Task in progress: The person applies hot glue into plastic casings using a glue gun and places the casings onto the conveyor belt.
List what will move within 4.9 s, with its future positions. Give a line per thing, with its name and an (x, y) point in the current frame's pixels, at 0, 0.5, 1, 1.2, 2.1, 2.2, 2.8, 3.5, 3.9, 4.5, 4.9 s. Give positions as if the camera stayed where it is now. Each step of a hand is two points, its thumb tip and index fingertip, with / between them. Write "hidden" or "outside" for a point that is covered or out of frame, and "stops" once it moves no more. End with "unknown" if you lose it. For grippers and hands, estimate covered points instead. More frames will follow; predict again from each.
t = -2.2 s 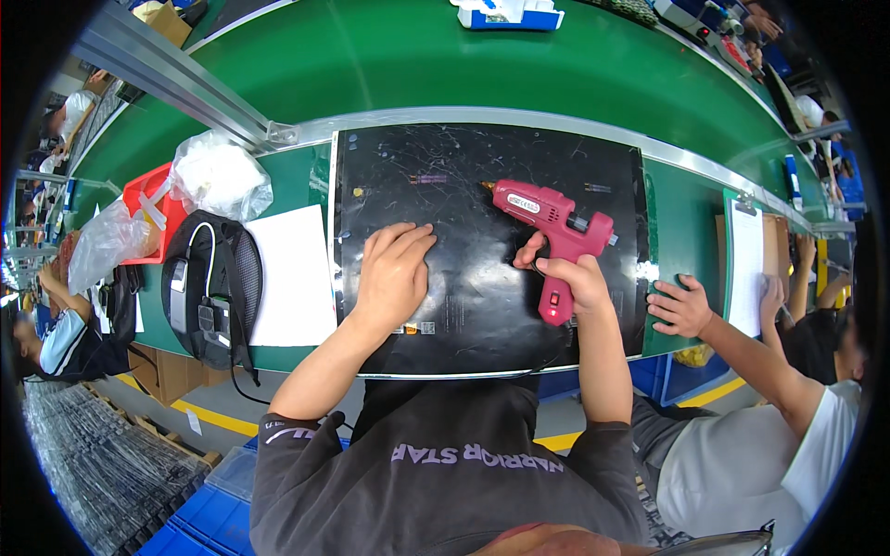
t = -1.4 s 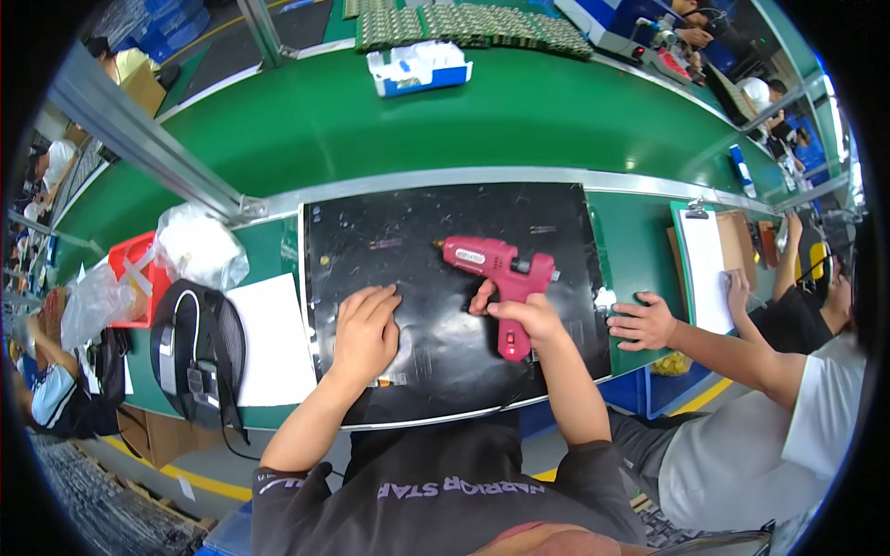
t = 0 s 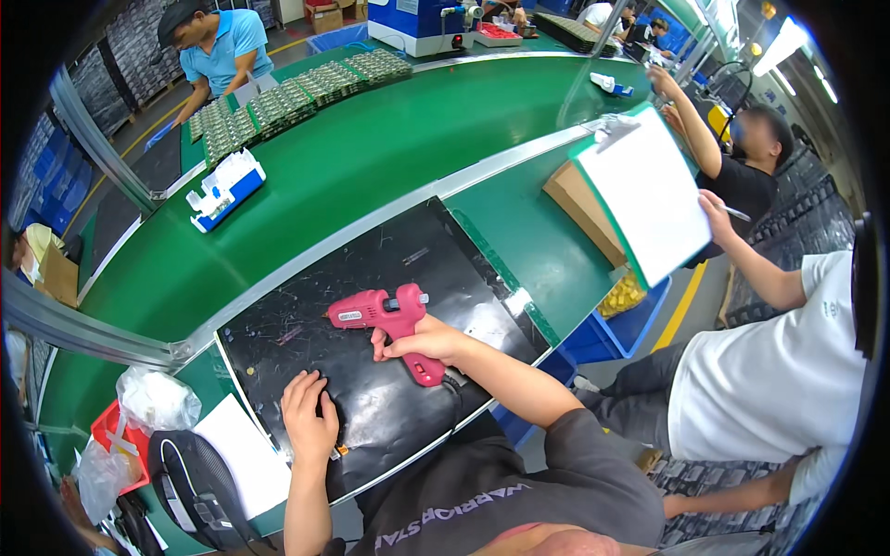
pink hot glue gun: (387, 314) (387, 314) (386, 314) (387, 312) (389, 313) (386, 314) (392, 306) stops
left hand: (323, 397)/(323, 383) (322, 396)/(322, 384) (322, 395)/(321, 383) (322, 395)/(321, 383) (322, 395)/(322, 382) (322, 395)/(322, 383) (327, 390)/(325, 378) (334, 387)/(330, 375) (340, 385)/(334, 369) unknown

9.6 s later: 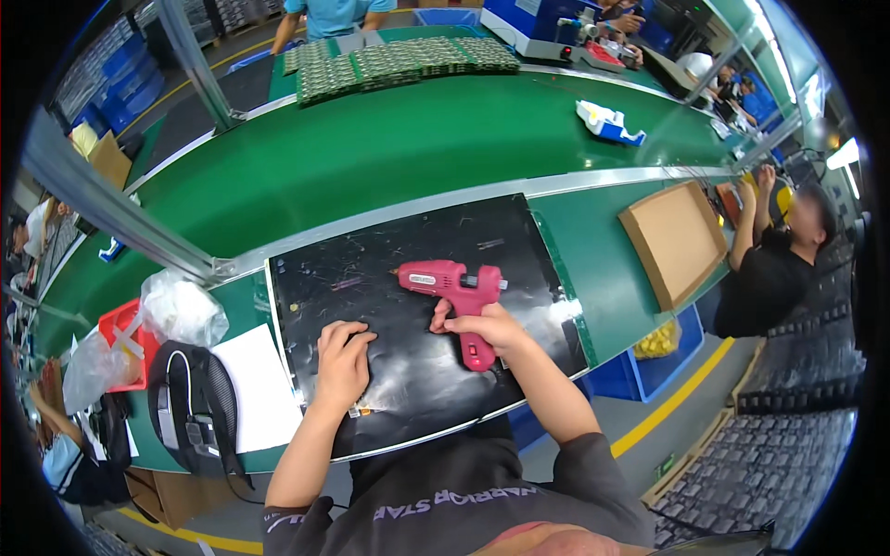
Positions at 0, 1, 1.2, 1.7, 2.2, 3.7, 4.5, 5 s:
white and blue plastic casing with red wire: (606, 124) (606, 124) (606, 124) (606, 124) (606, 124) (606, 124) (529, 121) (504, 158)
left hand: (364, 347)/(371, 337) (362, 346)/(368, 336) (362, 346)/(368, 336) (362, 346)/(367, 336) (363, 346)/(369, 337) (446, 266)/(449, 257) (493, 139)/(494, 127) (389, 210)/(378, 191)
right hand: (447, 325)/(440, 308) (448, 325)/(440, 308) (447, 325)/(441, 308) (449, 324)/(440, 309) (450, 324)/(441, 308) (443, 317)/(434, 301) (434, 315)/(424, 301) (450, 306)/(440, 289)

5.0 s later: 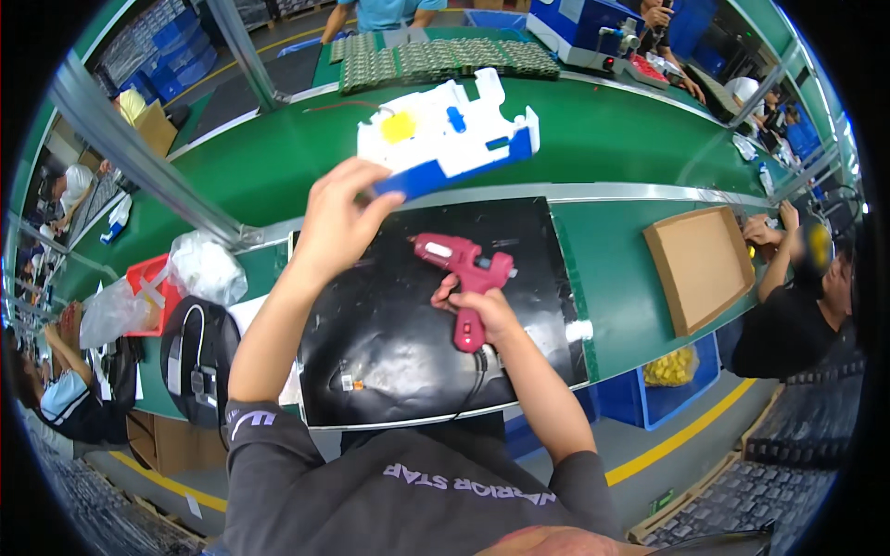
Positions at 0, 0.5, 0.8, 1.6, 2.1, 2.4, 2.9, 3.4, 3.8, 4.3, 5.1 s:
pink hot glue gun: (466, 267) (518, 261) (519, 294) (476, 335) (463, 346) stops
white and blue plastic casing with red wire: (448, 139) (326, 334) (359, 344) (375, 346) (363, 340) (360, 339) stops
left hand: (394, 196)/(385, 178) (362, 391)/(356, 380) (393, 409)/(392, 390) (392, 302)/(396, 297) (391, 307)/(398, 306) stops
right hand: (454, 298)/(447, 281) (502, 288)/(497, 269) (513, 343)/(503, 318) (476, 389)/(461, 367) (456, 388)/(454, 381) stops

